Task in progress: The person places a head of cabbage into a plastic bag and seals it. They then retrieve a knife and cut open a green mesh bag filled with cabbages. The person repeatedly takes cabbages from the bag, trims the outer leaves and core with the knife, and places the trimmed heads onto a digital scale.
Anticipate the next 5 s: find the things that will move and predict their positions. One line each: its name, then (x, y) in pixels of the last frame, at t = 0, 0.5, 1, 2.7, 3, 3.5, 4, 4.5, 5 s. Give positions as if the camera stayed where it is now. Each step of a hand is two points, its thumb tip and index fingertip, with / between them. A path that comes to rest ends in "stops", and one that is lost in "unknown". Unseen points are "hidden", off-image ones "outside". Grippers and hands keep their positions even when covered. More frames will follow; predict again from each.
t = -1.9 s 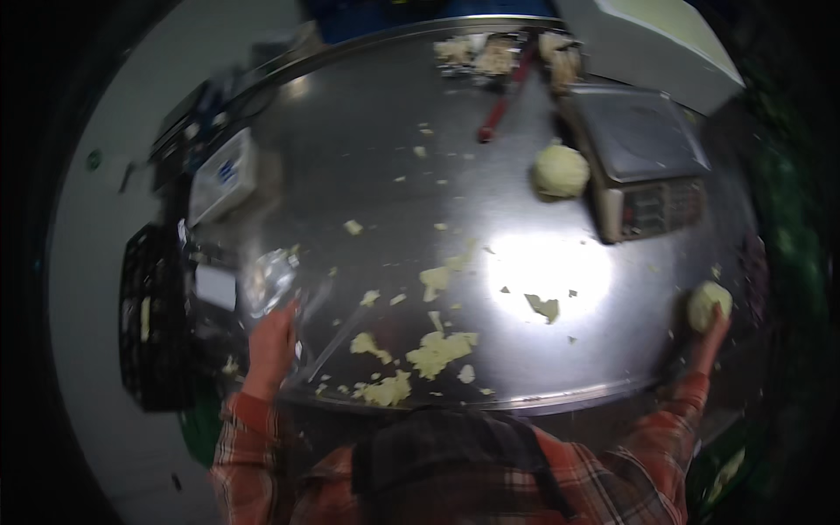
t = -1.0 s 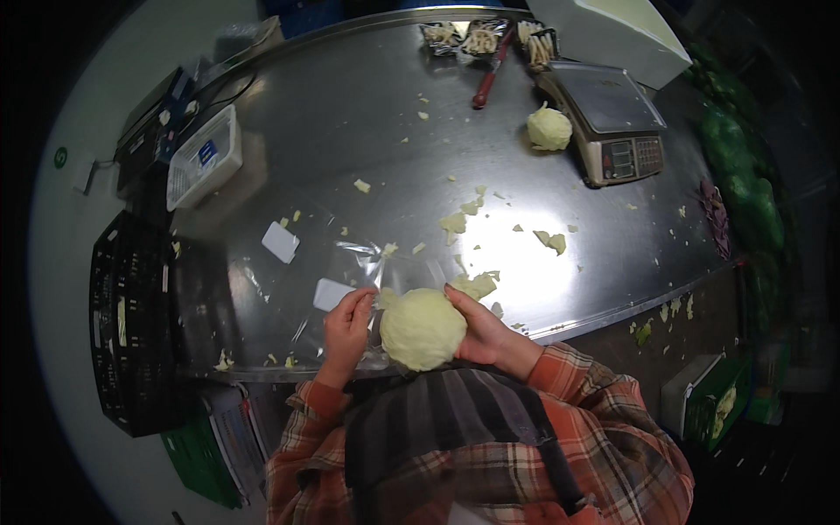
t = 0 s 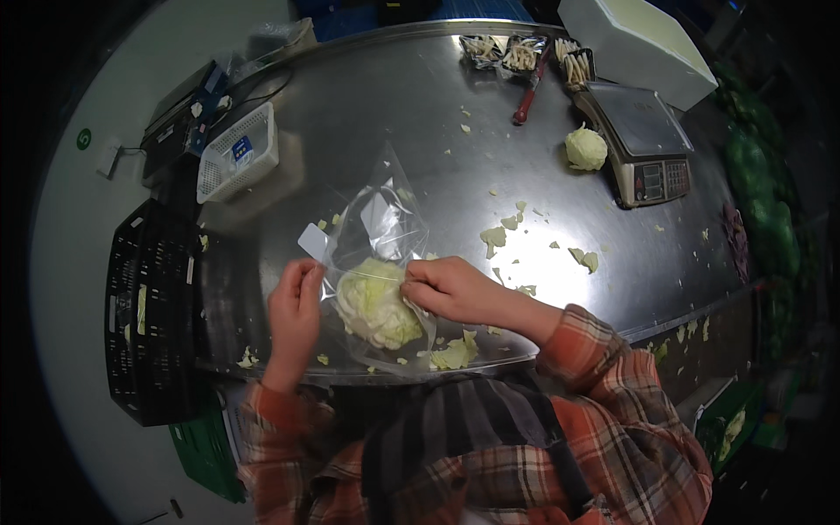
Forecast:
peeled cabbage head: (378, 303) (409, 295) (408, 331) stops
peeled cabbage head: (585, 148) (585, 148) (587, 146) (444, 250) (458, 261) (450, 288) (479, 239) (472, 244) (467, 354)
clear plastic bag: (378, 262) (413, 282) (393, 337) (495, 389) (495, 389) (495, 389) (495, 389) (495, 389) (452, 357)
left hand: (316, 271)/(319, 274) (332, 275)/(332, 265) (341, 396)/(317, 374) (387, 220)/(456, 232) (391, 218)/(447, 221) (393, 228)/(448, 228) (420, 207)/(464, 206) (426, 232)/(471, 253) (375, 352)/(312, 312)
right hand: (407, 292)/(425, 293) (444, 316)/(446, 332) (575, 168)/(581, 134) (580, 273)/(564, 267) (497, 259)/(505, 208) (520, 264)/(502, 239) (489, 283)/(498, 262) (521, 242)/(481, 205) (539, 283)/(428, 304)

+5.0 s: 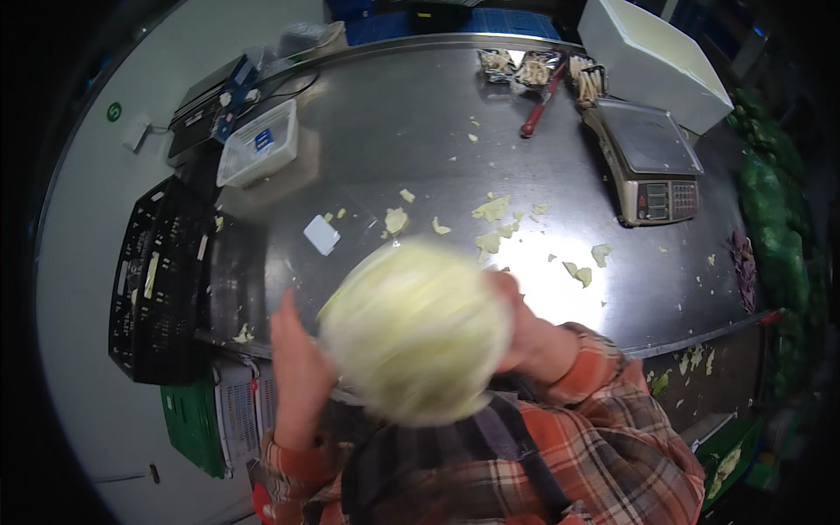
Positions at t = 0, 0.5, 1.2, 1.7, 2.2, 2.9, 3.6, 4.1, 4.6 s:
peeled cabbage head: (415, 331) (414, 319) hidden hidden hidden (369, 336) stops
clear plastic bag: (408, 336) (395, 320) hidden hidden hidden (374, 339) (367, 351) (374, 349) (360, 350)
left hand: (353, 337)/(300, 291) (356, 330)/(363, 319) (343, 262)/(359, 247) (364, 259)/(382, 244) (290, 236)/(302, 228) (321, 378)/(328, 386) (334, 382)/(346, 389) (332, 374)/(342, 379) (327, 374)/(336, 384)
right hand: (488, 267)/(389, 283) (419, 287)/(400, 304) (426, 283)/(447, 260) (443, 291)/(458, 282) (433, 308)/(442, 311) (427, 398)/(435, 413) (377, 428)/(375, 422) (336, 395)/(338, 389) (333, 399)/(334, 393)

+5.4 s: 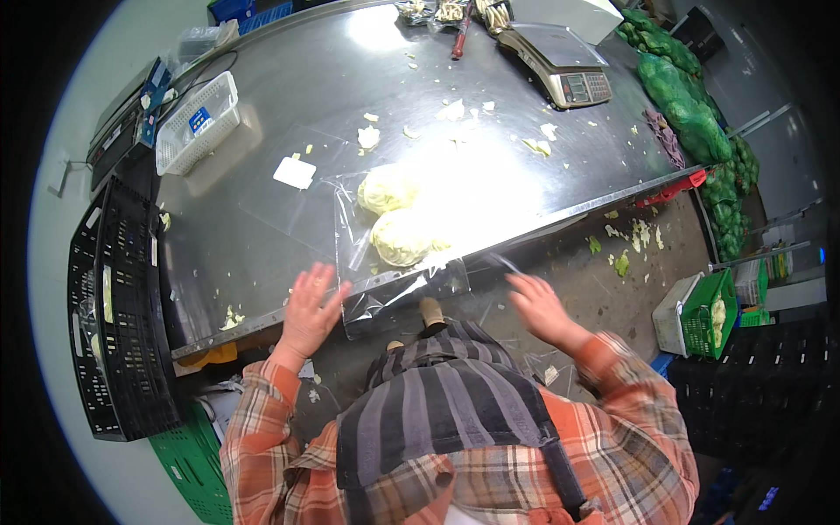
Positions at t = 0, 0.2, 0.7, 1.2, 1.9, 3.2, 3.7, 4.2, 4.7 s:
peeled cabbage head: (388, 189) (388, 189) (388, 189) (374, 198) (62, 236) hidden hidden hidden hidden
peeled cabbage head: (402, 236) (402, 236) (402, 236) (399, 235) (88, 264) hidden hidden hidden hidden
clear plastic bag: (398, 247) (402, 242) (393, 221) (390, 225) (80, 250) hidden hidden hidden hidden
white plastic tub: hidden hidden hidden hidden hidden (554, 225) (553, 223) (580, 241) (604, 240)
left hand: (336, 305)/(345, 281) (358, 310)/(374, 291) (361, 250)/(354, 268) (372, 223)/(390, 229) (60, 267)/(72, 255) (188, 177)/(170, 164) (464, 158)/(482, 150) (537, 224)/(537, 220) (560, 232)/(555, 229)
right hand: (525, 307)/(513, 294) (473, 291)/(460, 286) (440, 220)/(449, 219) (408, 206)/(405, 196) (262, 234)/(267, 238) (511, 220)/(508, 230) (524, 225)/(532, 235) (556, 277)/(563, 281) (531, 258)/(529, 258)

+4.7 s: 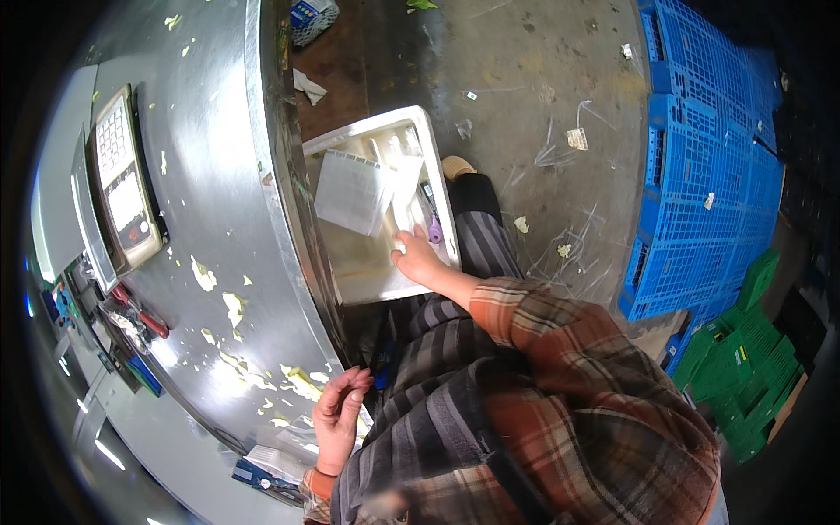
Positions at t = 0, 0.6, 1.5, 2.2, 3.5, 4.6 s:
white plastic tub: (381, 210) (381, 210) (381, 210) (381, 210) (381, 210) (422, 191)
white paper sheets: (352, 192) (352, 192) (389, 290) (382, 317) (386, 197) hidden
white paper strip: (406, 188) (339, 15) (398, 86) (398, 86) (398, 86) hidden
left hand: (359, 391)/(355, 371) (342, 393)/(343, 375) (383, 376)/(371, 349) (342, 363)/(316, 341) (395, 349)/(395, 320) (409, 387)/(405, 365)
right hand: (396, 250)/(397, 235) (337, 21)/outside (399, 292)/(395, 261) (409, 321)/(402, 293) (403, 240)/(398, 197) (434, 182)/(438, 160)

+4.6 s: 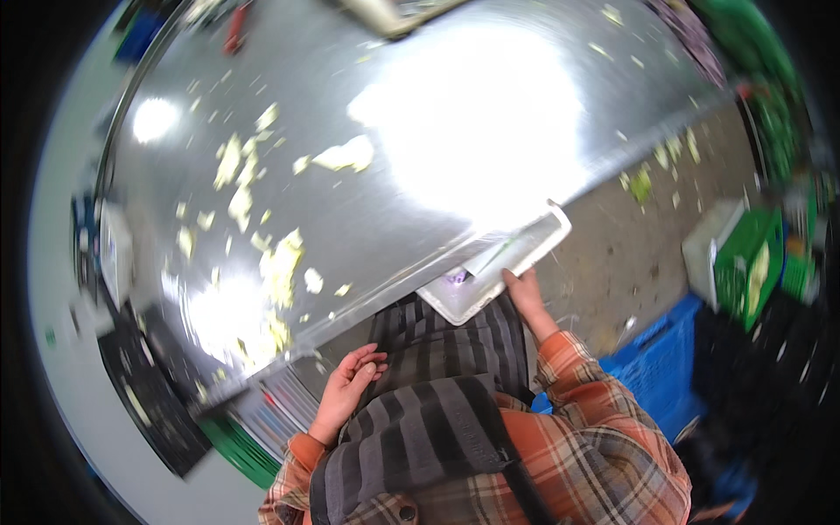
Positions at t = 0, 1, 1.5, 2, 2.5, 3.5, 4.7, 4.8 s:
white plastic tub: (496, 266) (431, 236) (431, 236) (431, 236) (431, 236) (431, 236) hidden hidden
blue rubber glove: hidden (262, 348) (274, 334) (267, 275) (271, 258) hidden hidden hidden
blue rubber glove: hidden (279, 312) (279, 312) (279, 312) (242, 293) hidden hidden hidden
left hand: (371, 365)/(376, 346) (396, 394)/(393, 385) (468, 361)/(460, 371) (470, 357)/(461, 367) (470, 352)/(460, 363) (487, 382)/(482, 377) (339, 285)/(343, 284) (336, 284)/(339, 282)
right hand: (503, 270)/(514, 261) (419, 345)/(417, 326) (291, 309)/(273, 302) (259, 270)/(261, 256) (250, 269)/(247, 250) (436, 398)/(439, 390) (539, 225)/(531, 214) (538, 229)/(532, 219)

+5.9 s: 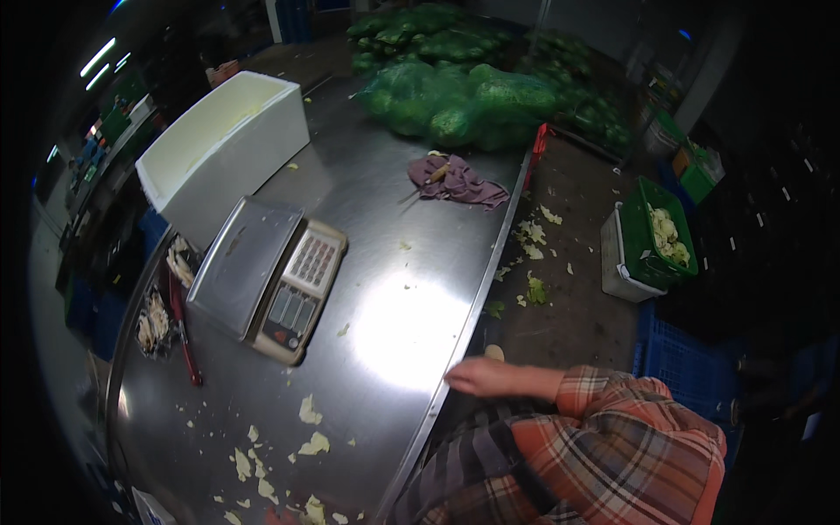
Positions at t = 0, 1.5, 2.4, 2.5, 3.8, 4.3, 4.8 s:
curved steel knife: (427, 184) (548, 80) (504, 92) (498, 97) (448, 39) (423, 60) (456, 37)
purple rag: (455, 181) (419, 207) (423, 188) stops
green mesh bag of cabbages: (459, 105) (459, 105) (447, 99) (428, 98) (440, 67) (435, 67) (437, 76)
left hand: (288, 519)/(275, 515) (418, 234)/(410, 224) (456, 111)/(426, 110) (426, 107)/(400, 105) (472, 100)/(471, 103) (472, 104)/(472, 107) (470, 118)/(471, 122)
right hand: (451, 381)/(446, 377) (543, 103)/(541, 109) (505, 115)/(496, 114) (489, 112)/(479, 110) (455, 48)/(449, 50) (425, 68)/(418, 70) (459, 48)/(452, 53)

